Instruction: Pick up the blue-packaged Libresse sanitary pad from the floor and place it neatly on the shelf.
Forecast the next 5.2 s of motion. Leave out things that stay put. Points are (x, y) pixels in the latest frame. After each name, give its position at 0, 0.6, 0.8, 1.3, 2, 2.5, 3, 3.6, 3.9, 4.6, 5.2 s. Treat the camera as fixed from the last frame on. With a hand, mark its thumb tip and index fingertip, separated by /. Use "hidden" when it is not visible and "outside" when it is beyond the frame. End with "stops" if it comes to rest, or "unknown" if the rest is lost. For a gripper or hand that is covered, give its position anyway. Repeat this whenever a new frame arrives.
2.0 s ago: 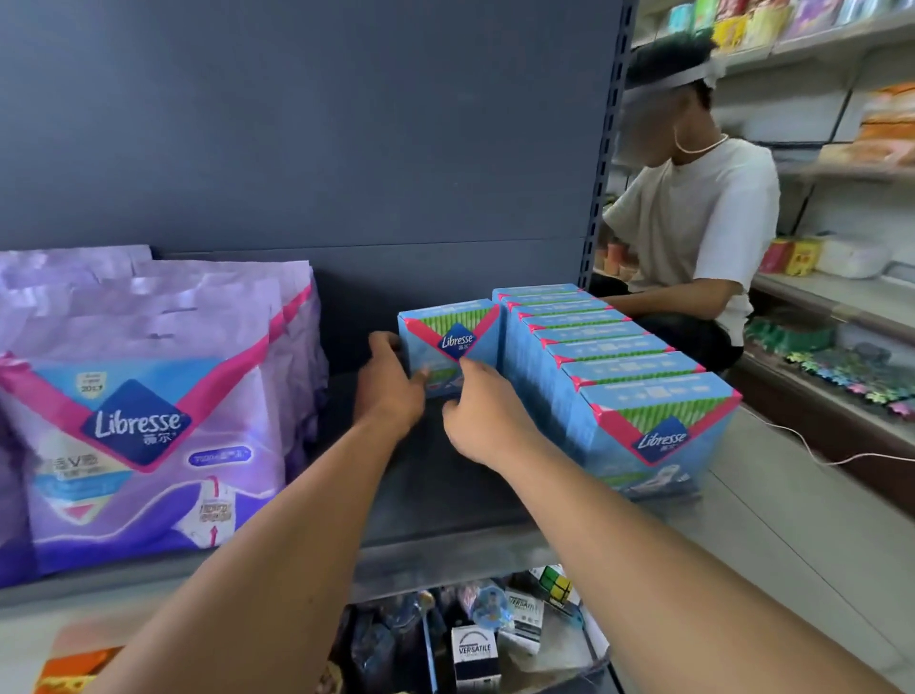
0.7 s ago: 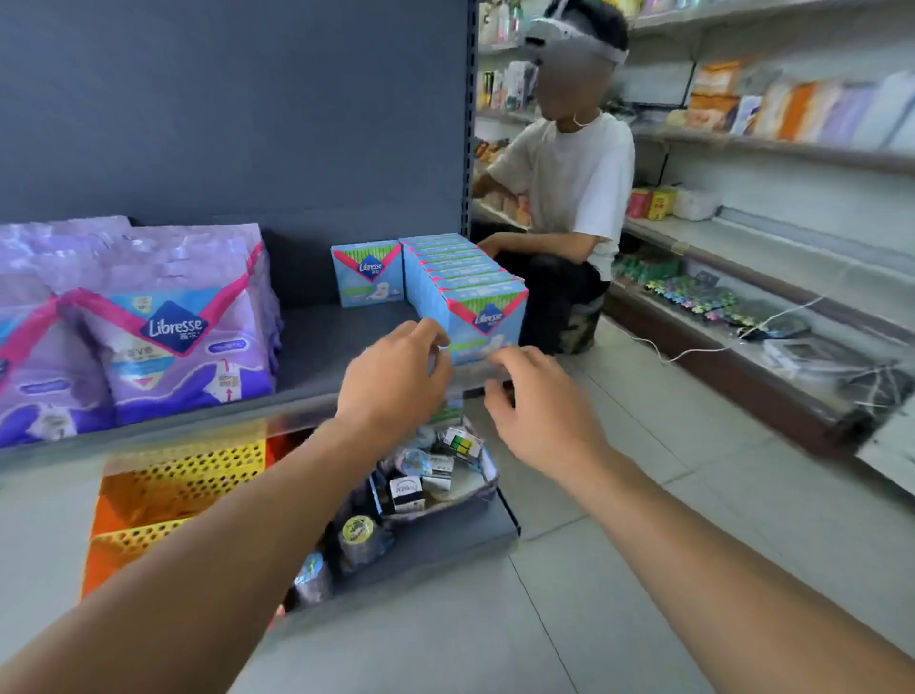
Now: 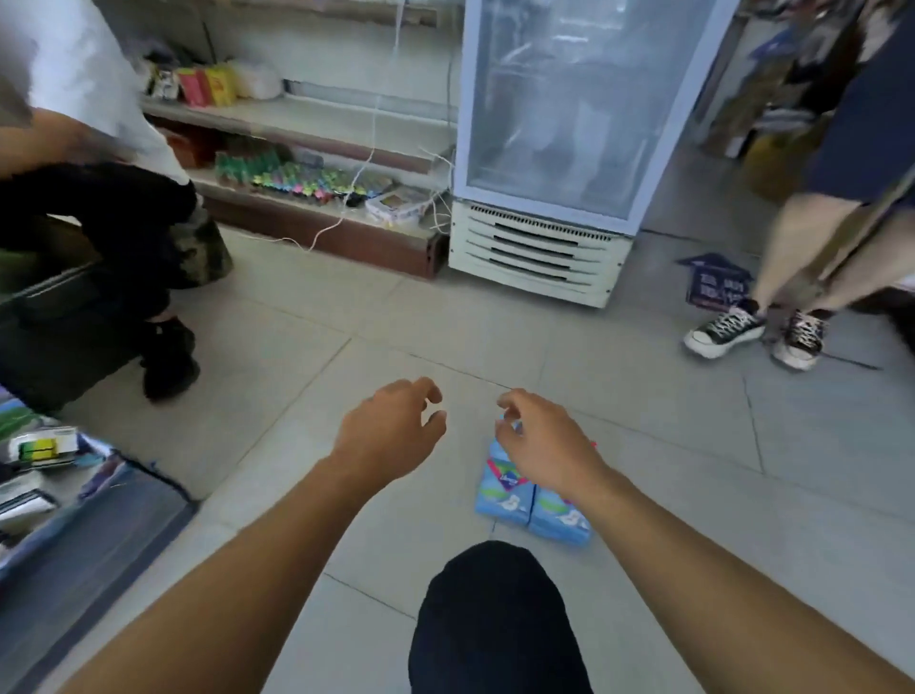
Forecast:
blue Libresse pad pack: (562, 517) (562, 517) (568, 515) (523, 467) outside outside outside outside outside outside outside
left hand: (443, 404)/(439, 391) (529, 493)/(527, 486) (545, 497)/(540, 486) (505, 454)/(496, 441) outside outside outside outside outside outside (367, 401)/(361, 390)
right hand: (498, 420)/(497, 401) (572, 502)/(583, 493) (577, 509)/(584, 505) (540, 453)/(549, 443) outside outside outside outside outside outside (457, 403)/(456, 389)

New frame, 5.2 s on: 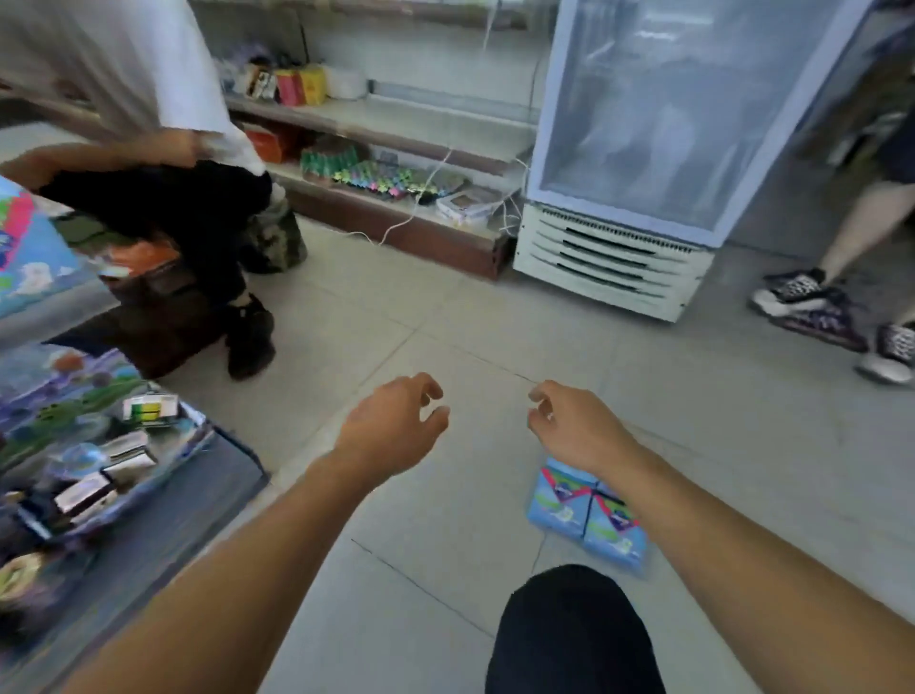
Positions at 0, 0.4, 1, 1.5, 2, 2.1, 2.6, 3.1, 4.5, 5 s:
blue Libresse pad pack: (618, 531) (618, 531) (616, 536) (625, 500) (549, 367) (506, 338) (59, 274) outside outside outside
left hand: (447, 403)/(440, 390) (560, 489)/(554, 482) (554, 505)/(545, 482) (594, 485)/(584, 471) (526, 367)/(512, 332) (480, 338)/(465, 301) outside outside outside outside
right hand: (532, 412)/(530, 398) (626, 524)/(639, 524) (606, 533)/(643, 544) (640, 508)/(640, 507) (575, 373)/(567, 368) (531, 340)/(532, 325) (120, 260)/(142, 210) outside outside outside

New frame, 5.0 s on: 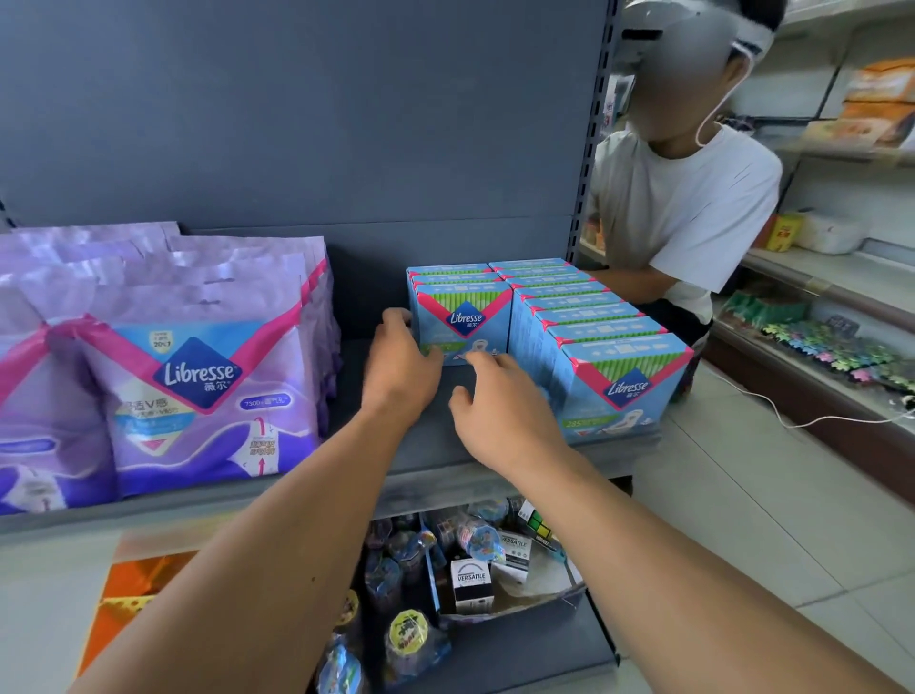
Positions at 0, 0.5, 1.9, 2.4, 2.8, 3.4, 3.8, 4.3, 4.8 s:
blue Libresse pad pack: hidden hidden outside outside outside (729, 657) (465, 413) (465, 349) (469, 338)
left hand: (434, 351)/(411, 320) (650, 548)/(626, 500) outside outside outside (622, 635)/(555, 503) (437, 423)/(398, 378) (445, 368)/(412, 335) (444, 355)/(417, 326)
right hand: (461, 380)/(469, 347) (738, 599)/(716, 528) outside outside outside (772, 605)/(830, 562) (520, 411)/(542, 360) (474, 400)/(480, 371) (459, 416)/(470, 390)

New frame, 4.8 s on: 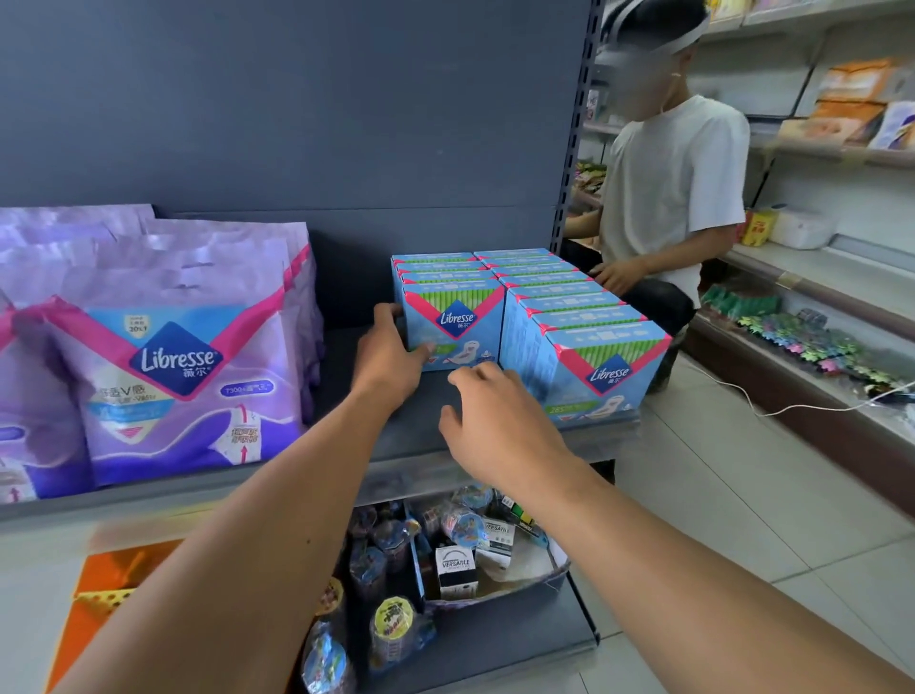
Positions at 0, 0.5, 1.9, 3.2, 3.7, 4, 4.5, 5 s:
blue Libresse pad pack: outside outside outside outside (870, 674) (587, 521) (468, 366) (460, 339)
left hand: (429, 343)/(402, 314) (431, 354)/(395, 322) outside outside (844, 693)/(792, 562) (558, 550)/(502, 431) (438, 380)/(406, 346) (431, 353)/(403, 325)
right hand: (445, 402)/(455, 377) (451, 414)/(459, 391) outside outside outside (647, 546)/(661, 477) (493, 433)/(493, 387) (472, 434)/(470, 401)

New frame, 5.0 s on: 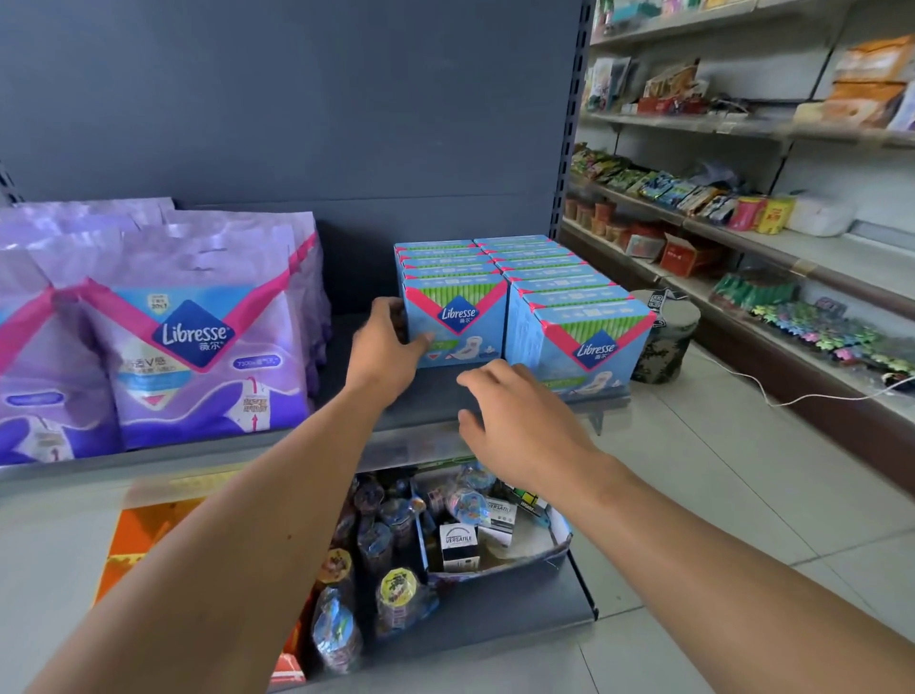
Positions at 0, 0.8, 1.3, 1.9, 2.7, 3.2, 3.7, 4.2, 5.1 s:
blue Libresse pad pack: outside outside outside outside outside outside (524, 544) (456, 379) (461, 331)
left hand: (428, 333)/(402, 308) (503, 432)/(491, 402) outside outside outside outside/(829, 606) (521, 518)/(511, 474) (429, 414)/(401, 375) (437, 353)/(405, 327)
right hand: (462, 405)/(463, 376) (557, 494)/(554, 448) outside outside outside outside (580, 546)/(620, 468) (483, 375)/(518, 340) (457, 399)/(463, 370)

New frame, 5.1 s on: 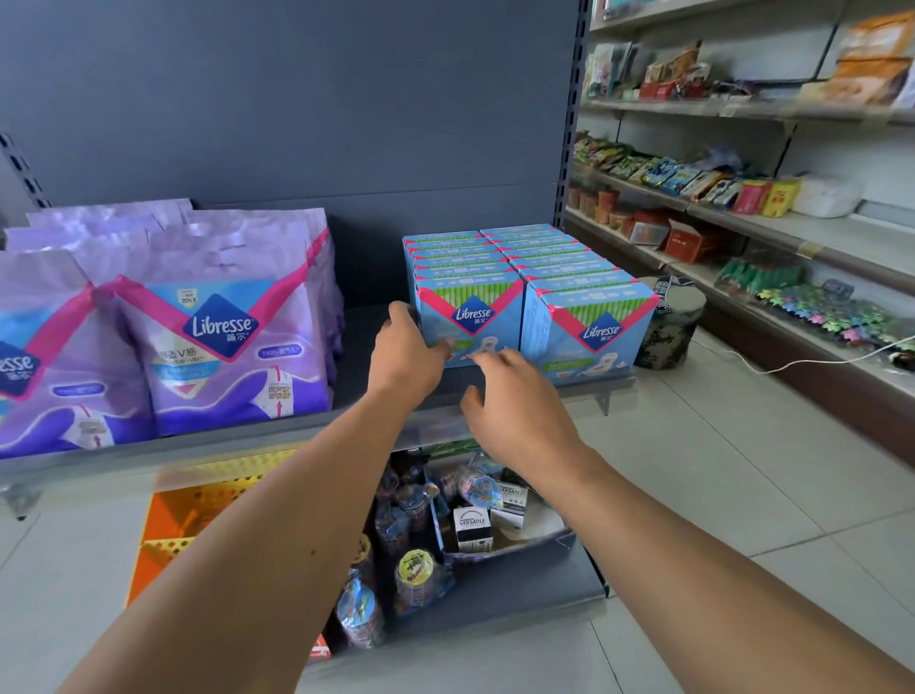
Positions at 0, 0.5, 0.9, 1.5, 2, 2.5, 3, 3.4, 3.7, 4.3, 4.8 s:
blue Libresse pad pack: outside outside outside outside outside outside outside (657, 567) (513, 449) (470, 334) (479, 336)
left hand: (449, 339)/(418, 316) (445, 350)/(412, 317) (705, 572)/(683, 520) outside outside outside outside (602, 561)/(557, 487) (476, 451)/(437, 399) (447, 353)/(417, 325) (453, 356)/(421, 330)
right hand: (471, 381)/(475, 355) (491, 384)/(495, 348) (731, 587)/(709, 524) outside outside outside outside (685, 553)/(701, 490) (551, 441)/(561, 394) (496, 386)/(490, 353) (503, 418)/(504, 407)

